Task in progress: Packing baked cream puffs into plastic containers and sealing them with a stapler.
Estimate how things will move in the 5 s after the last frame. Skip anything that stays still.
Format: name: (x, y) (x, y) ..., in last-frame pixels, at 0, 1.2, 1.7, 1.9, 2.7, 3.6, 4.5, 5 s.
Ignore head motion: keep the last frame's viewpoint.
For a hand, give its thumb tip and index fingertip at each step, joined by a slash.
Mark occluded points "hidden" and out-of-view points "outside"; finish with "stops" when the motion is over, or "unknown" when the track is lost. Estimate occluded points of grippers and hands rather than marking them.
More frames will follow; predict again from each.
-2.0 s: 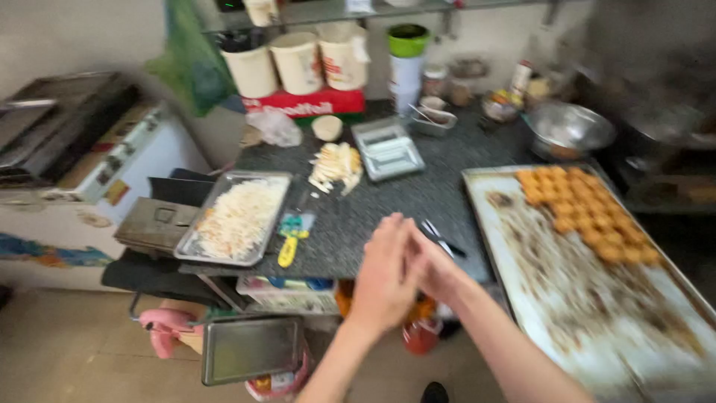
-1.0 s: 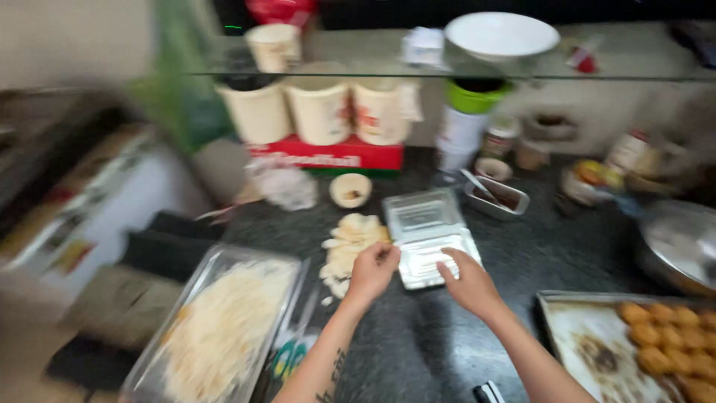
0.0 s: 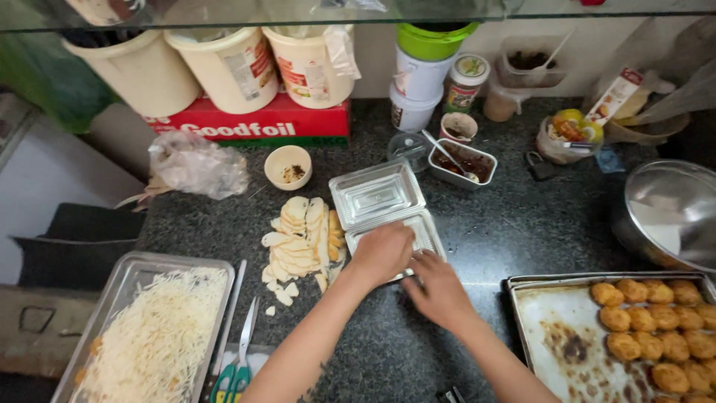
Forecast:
clear plastic clamshell container: (387, 218) (416, 366) (426, 369) stops
golden cream puff: (623, 346) (623, 346) (617, 351) (618, 351) (388, 342) hidden (397, 341) (397, 341)
golden cream puff: (614, 318) (614, 318) (614, 318) (614, 318) (614, 318) (611, 317) (447, 331) (421, 348)
left hand: (411, 241)/(404, 247) outside (380, 351)/(373, 334) (360, 345)/(351, 333) (370, 356)/(370, 349) (422, 343)/(421, 333) (375, 334)/(368, 326) (374, 335)/(368, 327)
right hand: (406, 280)/(402, 265) (554, 397)/(563, 367) (614, 361)/(633, 347) (616, 361)/(633, 345) (383, 353)/(394, 329) (610, 331)/(628, 309) (443, 347)/(450, 327) (423, 350)/(431, 331)

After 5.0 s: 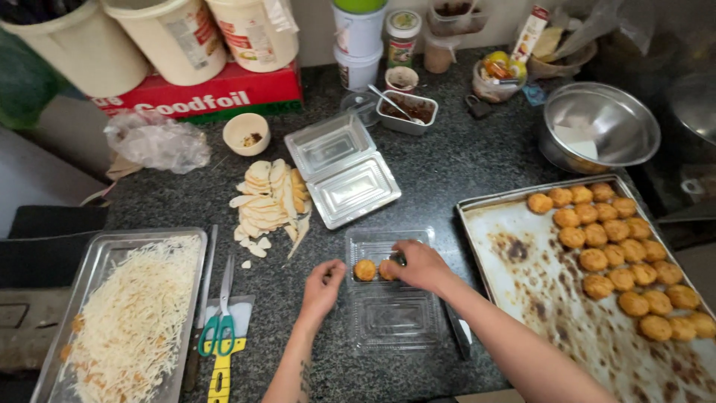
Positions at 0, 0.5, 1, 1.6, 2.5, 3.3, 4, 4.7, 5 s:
golden cream puff: (539, 203) (538, 203) (520, 202) (414, 268) stops
golden cream puff: (597, 285) (597, 285) (597, 285) (597, 285) (602, 286) (503, 246) (370, 246) stops
left hand: (346, 267)/(341, 265) (394, 230)/(394, 227) (381, 227)/(379, 221) (360, 258)/(359, 251) outside (353, 244)/(351, 243) (346, 253)/(346, 252) (412, 231)/(416, 229) (414, 234)/(416, 228)
right hand: (387, 265)/(395, 253) (531, 209)/(547, 195) (518, 208)/(533, 193) (420, 268)/(415, 254) (591, 286)/(606, 277) (507, 239)/(500, 237) (363, 242)/(379, 241) (585, 258)/(606, 249) (577, 267)/(602, 263)

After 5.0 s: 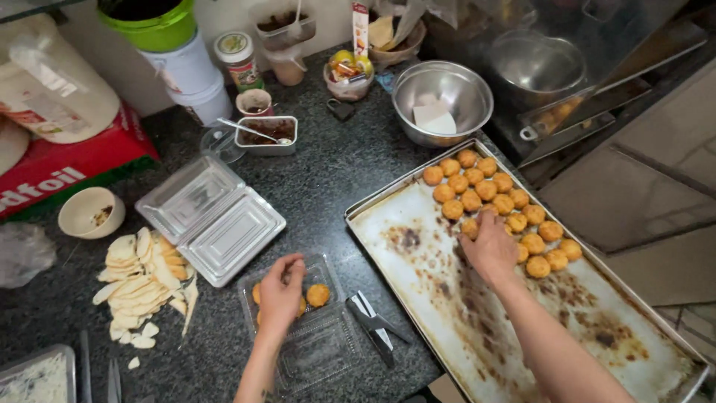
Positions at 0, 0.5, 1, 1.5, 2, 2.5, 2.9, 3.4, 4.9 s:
golden cream puff: (470, 228) (334, 246) (287, 284) stops
golden cream puff: (452, 209) (452, 209) (452, 209) (452, 209) (452, 209) (455, 212) (413, 221) (325, 261) (284, 273)
golden cream puff: (502, 232) (502, 232) (502, 232) (502, 232) (503, 229) (485, 212) (458, 217) (341, 260) (274, 266)
left hand: (301, 266)/(303, 258) (234, 292)/(234, 287) (246, 307)/(248, 303) (253, 274)/(253, 266) (438, 230)/(437, 212) (455, 222)/(453, 208) (416, 236)/(407, 209) (333, 275)/(321, 247) (289, 287)/(294, 267)
right hand: (462, 237)/(481, 225) (322, 255)/(337, 238) (273, 292)/(290, 275) (359, 252)/(367, 236) (499, 224)/(504, 208) (481, 224)/(486, 205) (448, 229)/(453, 211) (344, 245)/(339, 243) (318, 275)/(312, 260)

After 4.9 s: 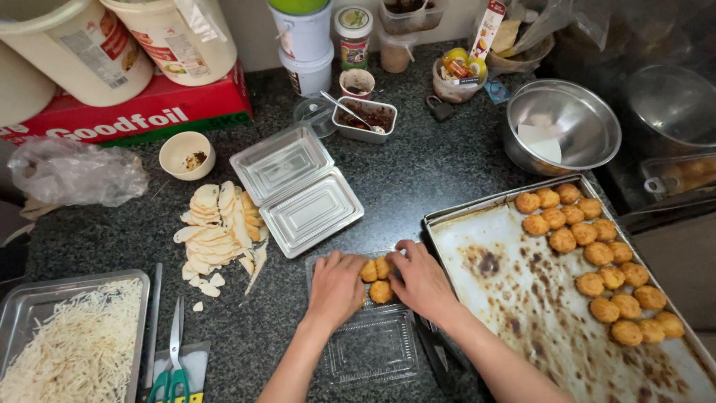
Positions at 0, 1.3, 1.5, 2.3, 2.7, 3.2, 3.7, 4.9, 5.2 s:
clear plastic clamshell container: (364, 313) (313, 373) (341, 382) (404, 395) (407, 398) (406, 397) (389, 351) (395, 353) (395, 345)
black stapler: (433, 347) (440, 352) (444, 371) outside outside outside outside outside outside
golden cream puff: (325, 303) (325, 303) (325, 303) (325, 303) (325, 303) (325, 303) (325, 303) (362, 329) (365, 317)
golden cream puff: (343, 309) (343, 309) (343, 309) (343, 309) (343, 309) (343, 309) (343, 309) (378, 342) (376, 335)
golden cream puff: (380, 292) (380, 292) (380, 292) (380, 292) (380, 292) (380, 292) (380, 292) (396, 378) (392, 371)
golden cream puff: (331, 282) (331, 282) (331, 282) (331, 282) (331, 282) (331, 282) (331, 282) (384, 321) (387, 312)
golden cream puff: (368, 270) outside outside outside outside outside outside hidden hidden
golden cream puff: (383, 268) outside outside outside outside outside outside outside outside
left hand: (360, 281)/(369, 262) outside/(264, 383) (303, 386)/(281, 350) outside/(416, 374) outside/(417, 379) outside/(416, 378) (364, 382)/(343, 357) outside outside
right hand: (392, 278)/(389, 261) (446, 345)/(429, 357) (459, 350)/(429, 364) outside outside outside outside outside outside

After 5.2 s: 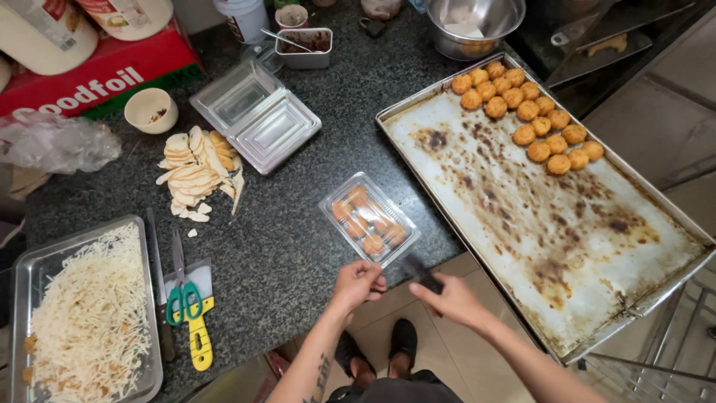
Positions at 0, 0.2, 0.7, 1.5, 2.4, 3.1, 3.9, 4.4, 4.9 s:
clear plastic clamshell container: (369, 219) (368, 224) (328, 253) (332, 269) (329, 268) (321, 265) (338, 262) (637, 381) outside
black stapler: (422, 274) (453, 260) (447, 245) (409, 283) (392, 283) (389, 212) (397, 212) stops
golden cream puff: (341, 209) (346, 206) (350, 235) hidden hidden (350, 264) (501, 326) (687, 402) outside
golden cream puff: (356, 227) (354, 227) (327, 241) hidden hidden (329, 254) (486, 310) (681, 379) outside
golden cream puff: (373, 244) (362, 249) (345, 248) (319, 246) (318, 246) (306, 243) (334, 233) (680, 356) outside
golden cream puff: (357, 195) (366, 200) (357, 257) hidden hidden (339, 286) (490, 362) outside outside
golden cream puff: hidden hidden (335, 262) hidden hidden (321, 276) (468, 336) outside outside
golden cream puff: hidden hidden (316, 268) hidden hidden (302, 269) (319, 257) (634, 377) outside
golden cream puff: (395, 234) (387, 247) (298, 273) (302, 266) (300, 264) (287, 261) (306, 248) (637, 369) outside
left hand: (378, 267)/(377, 272) (359, 272)/(358, 279) (308, 229)/(303, 214) (383, 256)/(382, 263) (383, 261)/(380, 267) (281, 266)/(260, 248) (305, 279)/(313, 281) (531, 328)/(533, 308) outside
right hand: (412, 289)/(428, 302) (437, 256)/(438, 275) (433, 231)/(431, 251) (417, 274)/(426, 308) (402, 277)/(421, 307) (392, 229)/(407, 205) (374, 259)/(377, 244) outside outside

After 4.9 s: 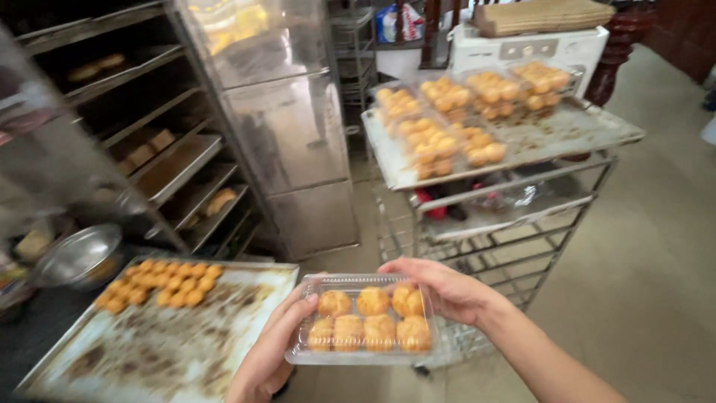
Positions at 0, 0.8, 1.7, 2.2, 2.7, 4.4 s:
clear plastic clamshell container: (364, 319) (517, 125) (472, 128) (472, 128) hidden hidden
left hand: (314, 303)/(329, 280) (521, 185)/(499, 170) (474, 207)/(466, 197) (345, 233)/(343, 227) outside outside
right hand: (401, 278)/(384, 276) (540, 111)/(537, 109) (502, 93)/(504, 93) (364, 226)/(343, 220) outside unknown

